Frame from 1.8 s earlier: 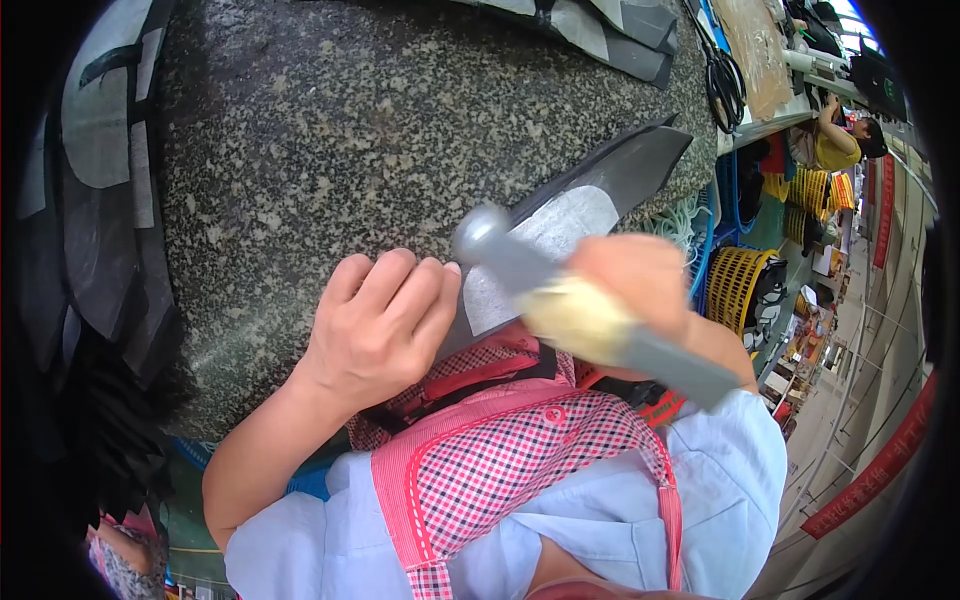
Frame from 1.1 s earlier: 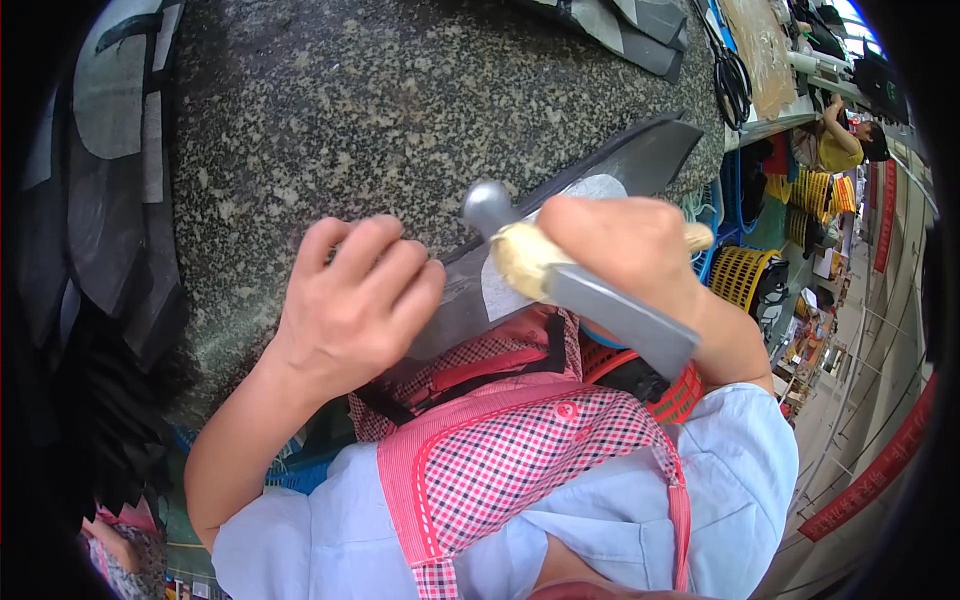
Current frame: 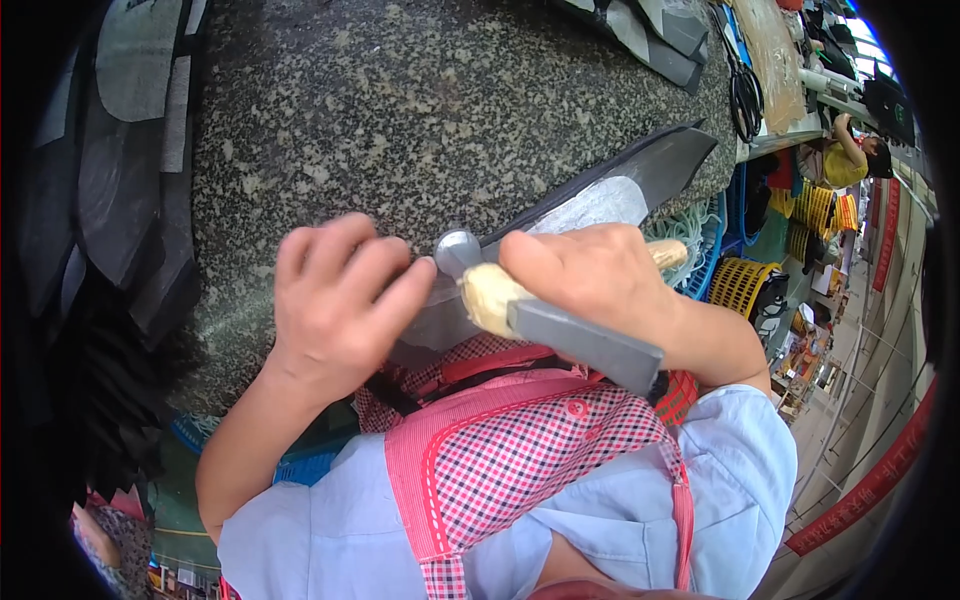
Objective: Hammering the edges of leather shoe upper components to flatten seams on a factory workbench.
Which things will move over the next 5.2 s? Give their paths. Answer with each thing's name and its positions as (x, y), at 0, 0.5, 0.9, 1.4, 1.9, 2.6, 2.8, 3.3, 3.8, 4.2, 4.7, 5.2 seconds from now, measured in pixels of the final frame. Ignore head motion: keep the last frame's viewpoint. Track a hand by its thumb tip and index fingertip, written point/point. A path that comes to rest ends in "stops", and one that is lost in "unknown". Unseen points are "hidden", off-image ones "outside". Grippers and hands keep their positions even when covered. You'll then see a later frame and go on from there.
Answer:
metal hammer with wooden handle: (499, 300) (479, 287) (496, 293) (514, 238) (465, 273) (752, 286) (726, 245) (707, 107) (664, 73) (636, 74) (768, 109) (770, 113)
black leather shoe upper with gray patch: (547, 243) (541, 250) (546, 245) (533, 262) (536, 250) (621, 154) hidden hidden hidden hidden hidden hidden
black leather shoe upper with gray patch: (645, 12) (645, 12) (645, 12) (645, 12) (645, 12) (645, 12) (645, 12) outside outside outside (668, 1) (720, 67)
black leather shoe upper with gray patch: hidden hidden hidden hidden hidden (562, 9) (562, 9) (562, 9) (562, 9) (562, 9) (580, 17) (647, 33)
left hand: (403, 292)/(416, 267) (394, 294)/(397, 264) (398, 306)/(402, 285) (401, 307)/(407, 284) (401, 310)/(397, 292) (458, 145)/(545, 94) unknown
right hand: (517, 302)/(539, 274) (495, 303)/(516, 267) (497, 301)/(521, 271) (491, 272)/(515, 236) (482, 284)/(508, 250) (688, 289)/(712, 264) (675, 258)/(687, 240) (685, 117)/(684, 97) (654, 81)/(666, 84) (646, 95)/(653, 87) (751, 113)/(731, 78) (784, 158)/(723, 91)

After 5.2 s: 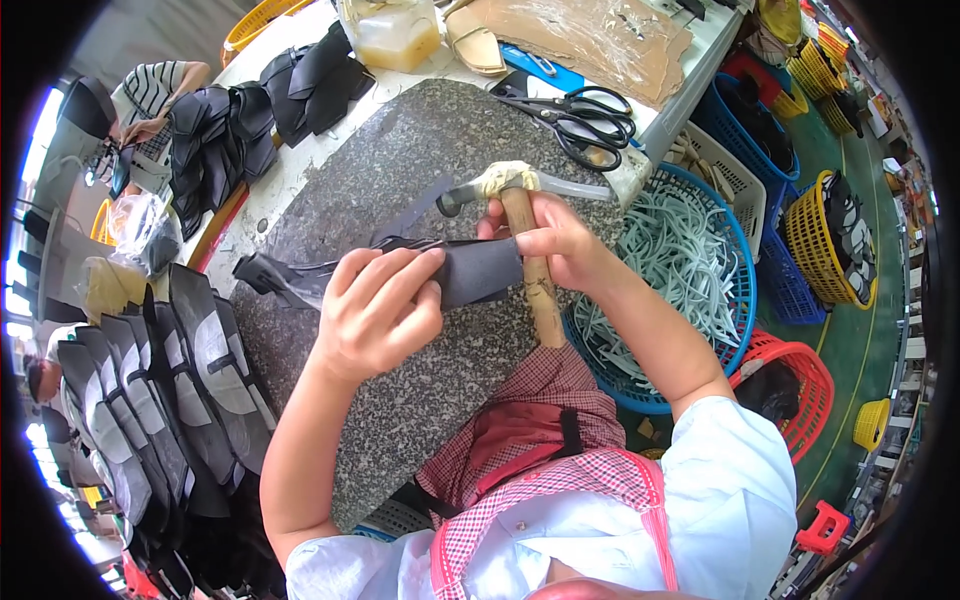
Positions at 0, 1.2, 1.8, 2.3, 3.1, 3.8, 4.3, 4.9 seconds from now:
metal hammer with wooden handle: (513, 192) (493, 130) (516, 363) (508, 330) (487, 363) (478, 358) (473, 379) (471, 355)
black leather shoe upper with gray patch: (390, 277) (421, 430) (425, 429) (425, 428) (425, 428) (423, 435) (430, 434) (438, 432)
black leather shoe upper with gray patch: (387, 267) (409, 223) stops
left hand: (425, 291)/(422, 294) (448, 383)/(440, 354) (447, 368)/(443, 351) (446, 374)/(447, 360) (441, 394)/(438, 365) (451, 403)/(446, 373) (444, 407)/(440, 383) (437, 407)/(437, 389)
right hand: (525, 233)/(482, 215) (502, 151)/(505, 137) (516, 367)/(512, 347) (506, 355)/(495, 320) (487, 370)/(491, 351) (478, 370)/(483, 352) (478, 384)/(478, 365) (476, 369)/(474, 351)

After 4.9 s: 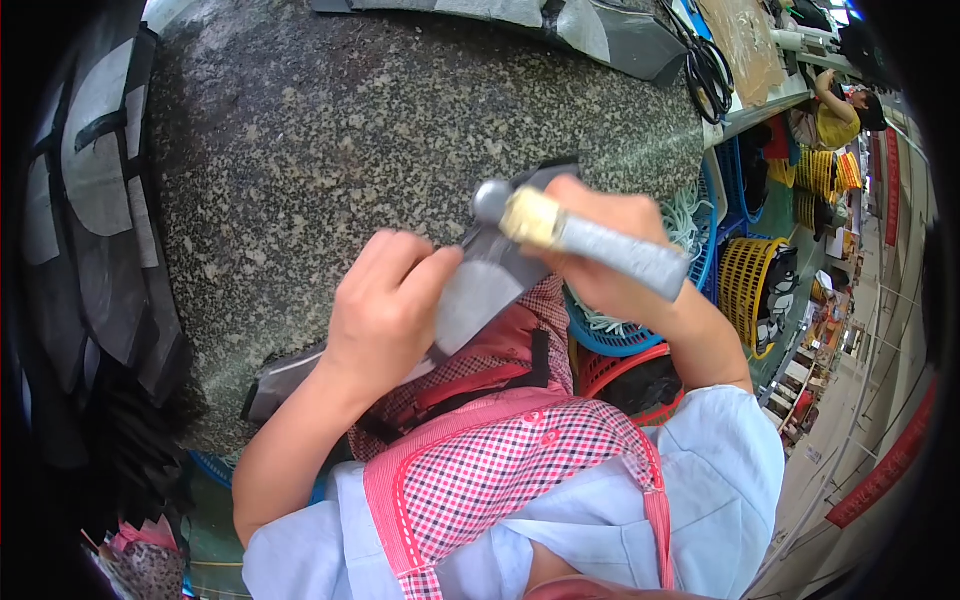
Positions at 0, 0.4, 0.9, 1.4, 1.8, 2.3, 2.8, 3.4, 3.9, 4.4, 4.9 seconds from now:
metal hammer with wooden handle: (537, 220) (545, 222) (522, 254) (511, 252) (512, 278) (466, 293) (546, 255) (474, 313) (445, 307) (428, 304) (431, 310)
black leather shoe upper with gray patch: (435, 318) (462, 283) (461, 288) (452, 293) (449, 304) (448, 311) (495, 272) (491, 268) (481, 271) (469, 275) (468, 276)
left hand: (435, 278)/(452, 252) (443, 263)/(461, 225) (439, 275)/(448, 244) (422, 296)/(437, 268) (403, 315)/(413, 288) (374, 331)/(376, 313) (406, 312)/(420, 289) (392, 314)/(407, 294) (353, 317)/(369, 301) (347, 332)/(354, 314) (346, 331)/(342, 313)
right hand: (533, 242)/(549, 218) (542, 244)/(558, 218) (524, 268)/(545, 238) (517, 265)/(539, 239) (501, 293)/(527, 264) (474, 318)/(483, 285) (515, 277)/(521, 256) (486, 312)/(504, 290) (464, 314)/(480, 292) (451, 316)/(462, 282) (440, 331)/(450, 290)

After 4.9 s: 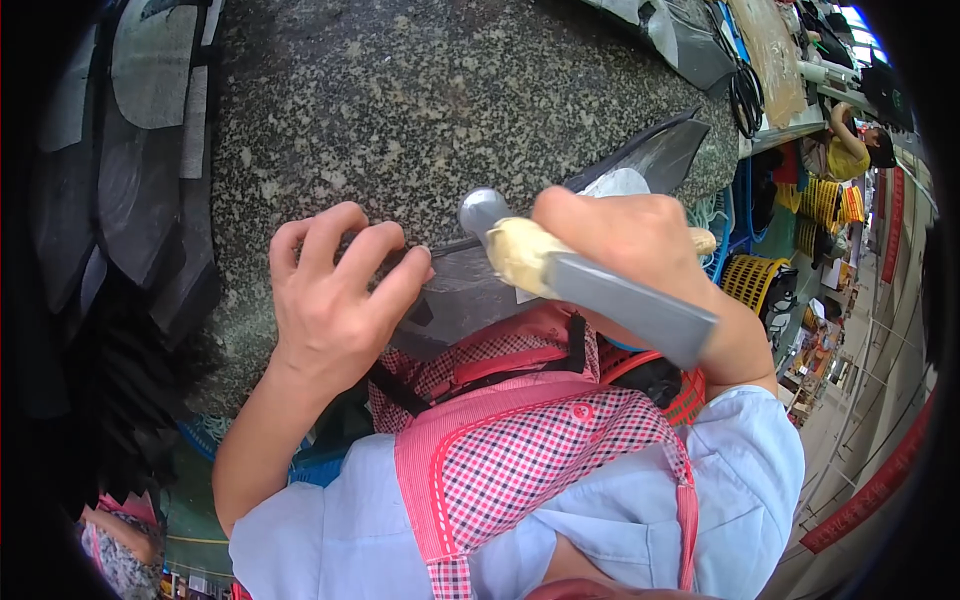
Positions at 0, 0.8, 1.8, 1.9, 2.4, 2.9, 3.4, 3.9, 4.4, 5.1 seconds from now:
metal hammer with wooden handle: (528, 255) (496, 256) (487, 273) (500, 287) (544, 233) (477, 275) (718, 202) (699, 197) (751, 113) (738, 118)
black leather shoe upper with gray patch: (555, 232) (556, 238) (557, 237) (561, 239) (562, 238) (564, 236) (614, 226) hidden hidden hidden
black leather shoe upper with gray patch: (653, 21) (653, 21) (653, 21) (653, 21) (653, 21) (653, 21) (653, 21) (653, 21) (681, 19) (793, 101)
left hand: (410, 276)/(415, 254) (408, 285)/(406, 263) (411, 296)/(412, 273) (411, 297)/(409, 270) (421, 298)/(422, 285) (420, 310)/(411, 298) (496, 259)/(531, 205) unknown
right hand: (532, 279)/(554, 236) (506, 282)/(524, 243) (501, 288)/(518, 260) (502, 292)/(520, 264) (507, 273)/(538, 236) (485, 286)/(510, 256) (657, 215)/(671, 198) (662, 214)/(673, 191) (736, 121)/(730, 107) (752, 113)/(706, 40)

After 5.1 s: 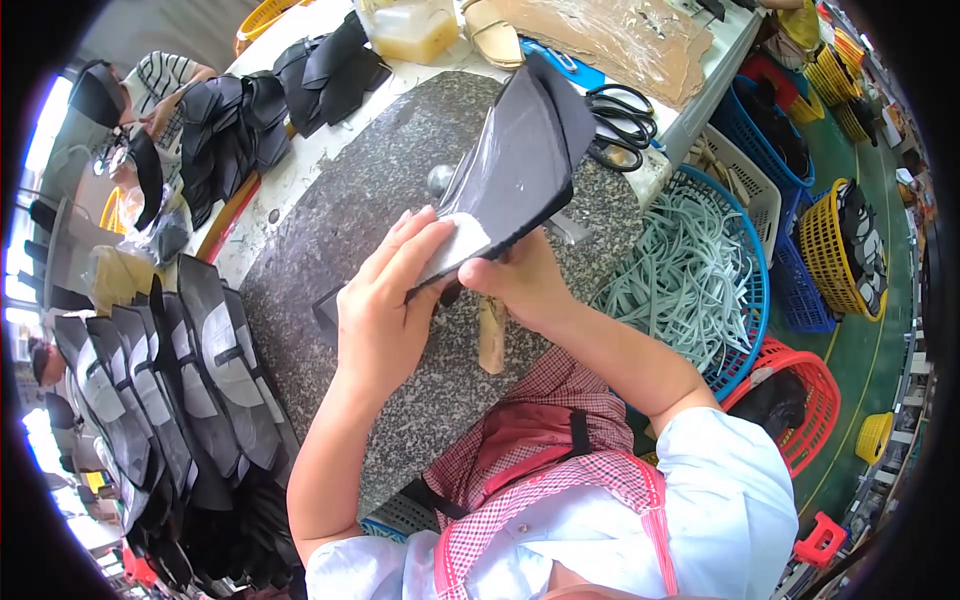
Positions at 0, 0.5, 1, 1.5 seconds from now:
metal hammer with wooden handle: (498, 247) (556, 293) (583, 331) (501, 362)
black leather shoe upper with gray patch: (458, 232) (449, 303) (470, 416) (418, 435)
black leather shoe upper with gray patch: (450, 267) (128, 320) (327, 295) (327, 295)
left hand: (429, 272)/(438, 220) (89, 293)/(84, 297) (453, 441)/(424, 410) (425, 404)/(409, 362)
right hand: (453, 274)/(453, 198) (529, 282)/(521, 239) (558, 362)/(546, 327) (518, 379)/(502, 362)

